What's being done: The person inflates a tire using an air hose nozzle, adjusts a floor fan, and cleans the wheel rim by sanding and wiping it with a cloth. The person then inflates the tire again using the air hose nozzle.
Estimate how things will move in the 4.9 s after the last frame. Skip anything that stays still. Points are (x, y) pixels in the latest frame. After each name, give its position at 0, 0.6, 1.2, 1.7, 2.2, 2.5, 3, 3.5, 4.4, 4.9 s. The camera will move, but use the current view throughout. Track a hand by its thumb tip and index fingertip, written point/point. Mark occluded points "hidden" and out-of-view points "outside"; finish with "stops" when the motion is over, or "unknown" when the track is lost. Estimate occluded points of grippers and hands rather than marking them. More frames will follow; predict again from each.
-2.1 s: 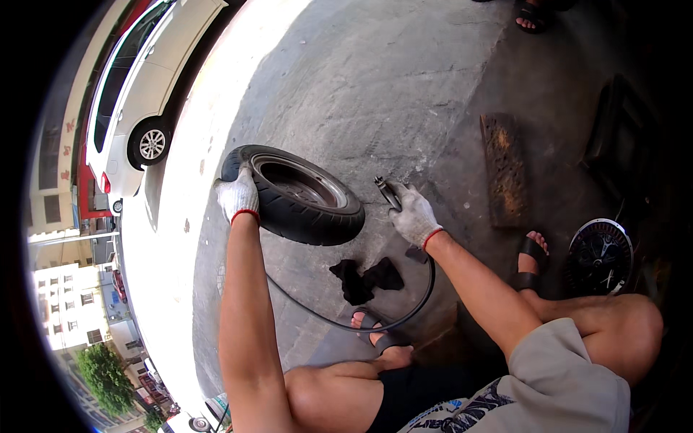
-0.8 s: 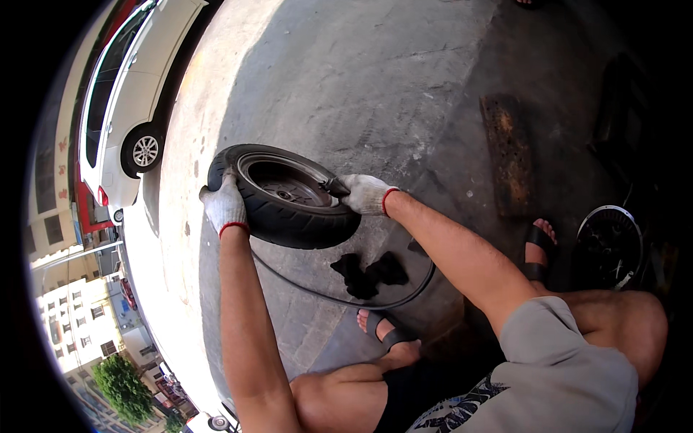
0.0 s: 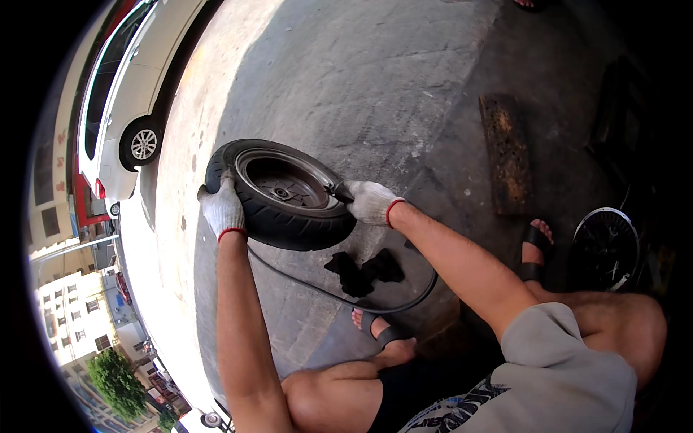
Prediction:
scooter wheel with black tire: (283, 194) (282, 192) (283, 192) (280, 195) (273, 204) (270, 215) (279, 224) (273, 206) stops
metal air nozzle with black hose: (340, 193) (332, 196) (358, 188) (459, 152) (467, 158) stops
small gray piece of sandpaper: (410, 244) (410, 244) (410, 244) (410, 244) (412, 252) (398, 234) (354, 204) (323, 205) (319, 202) (307, 193)
left hand: (228, 169)/(202, 187) (228, 167)/(203, 185) (231, 166)/(205, 182) (234, 173)/(204, 184) (242, 181)/(207, 190) (261, 216)/(215, 217) (246, 201)/(215, 202) (246, 172)/(216, 172) (246, 178)/(216, 175) (243, 177)/(216, 175)
right hand: (349, 203)/(342, 195) (348, 196)/(342, 191) (366, 197)/(361, 181) (447, 176)/(444, 166) (432, 243)/(427, 228) (412, 228)/(415, 214) (379, 196)/(371, 185) (346, 215)/(335, 210) (340, 211)/(335, 206) (333, 200)/(332, 197)

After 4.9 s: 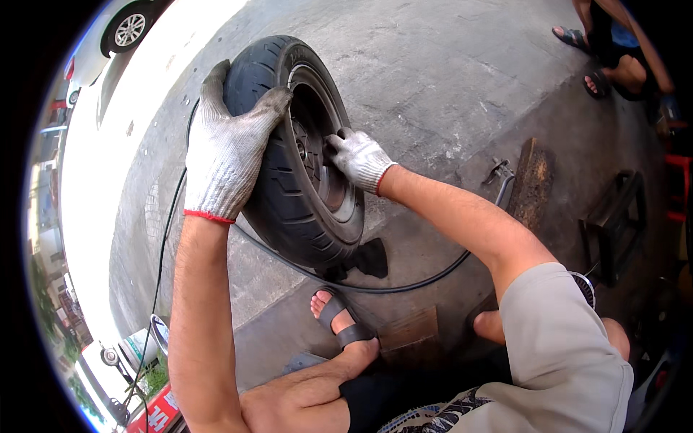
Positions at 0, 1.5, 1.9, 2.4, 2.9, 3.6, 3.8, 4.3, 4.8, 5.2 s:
small gray piece of sandpaper: (330, 147) (336, 170) (340, 132) (331, 176) (327, 145) (331, 174) (323, 136) (338, 157) (334, 185) (337, 150)
right hand: (340, 165)/(338, 159) (341, 174)/(332, 166) (346, 154)/(336, 144) (337, 180)/(327, 172) (339, 159)/(329, 152) (341, 178)/(328, 171) (334, 155)/(327, 148) (349, 175)/(331, 169) (343, 189)/(324, 181) (345, 168)/(333, 161)

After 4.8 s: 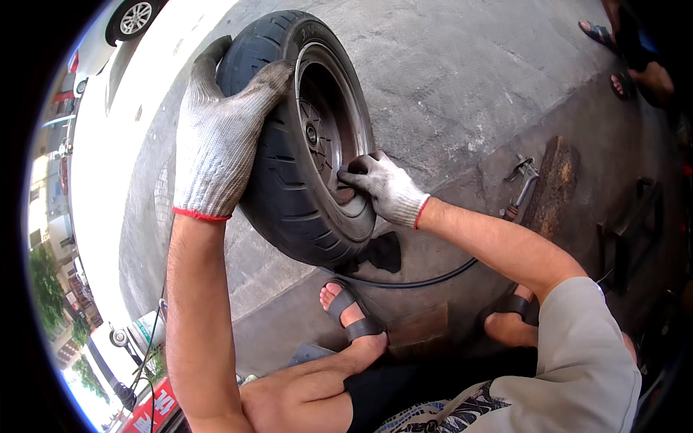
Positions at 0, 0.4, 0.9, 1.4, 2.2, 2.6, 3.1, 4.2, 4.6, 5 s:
scooter wheel with black tire: (300, 137) (311, 128) (296, 136) (300, 132) (299, 129) (301, 128) (303, 127) (297, 135) (306, 136) (318, 139)
small gray piece of sandpaper: (351, 170) (357, 132) (347, 163) (345, 146) (349, 148) (344, 102) (351, 153) (395, 188) (491, 268) (537, 312)
left hand: (284, 62)/(236, 46) (291, 60)/(241, 43) (280, 68)/(235, 52) (287, 61)/(236, 44) (281, 59)/(234, 44) (282, 55)/(236, 42) (290, 64)/(243, 38) (268, 60)/(225, 49) (253, 63)/(212, 55) (257, 64)/(212, 60)
right hand: (361, 175)/(341, 166) (364, 152)/(351, 144) (358, 167)/(345, 161) (361, 159)/(342, 153) (360, 153)/(341, 146) (360, 125)/(345, 118) (361, 160)/(346, 154) (405, 189)/(381, 182) (487, 274)/(487, 260) (514, 205)/(529, 196)

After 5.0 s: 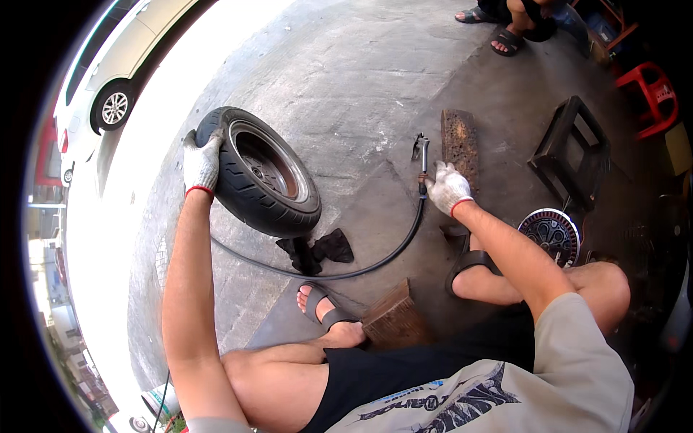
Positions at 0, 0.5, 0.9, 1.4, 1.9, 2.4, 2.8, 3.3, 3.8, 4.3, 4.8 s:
scooter wheel with black tire: (260, 172) (258, 172) (255, 171) (250, 171) (249, 171) (253, 170) (252, 171) (257, 168) (251, 172) (258, 171) (263, 190)
metal air nozzle with black hose: (423, 161) (379, 155) (315, 187) (307, 184) (308, 179) (311, 176) (308, 177) (302, 177) (312, 171) (343, 161) (328, 187)
left hand: (217, 130)/(191, 134) (218, 121)/(190, 126) (214, 117)/(188, 123) (209, 119)/(184, 124) (209, 117)/(184, 124) (212, 115)/(187, 123) (211, 115)/(187, 124) (213, 115)/(189, 123) (209, 118)/(187, 126) (231, 150)/(181, 155) (228, 163)/(189, 166)
right hand: (425, 180)/(438, 169) (376, 163)/(378, 145) (314, 198)/(306, 185) (312, 193)/(310, 184) (316, 189)/(312, 184) (313, 186)/(315, 180) (316, 184)/(315, 177) (301, 186)/(296, 181) (315, 186)/(314, 180) (332, 171)/(339, 167) (324, 195)/(329, 189)

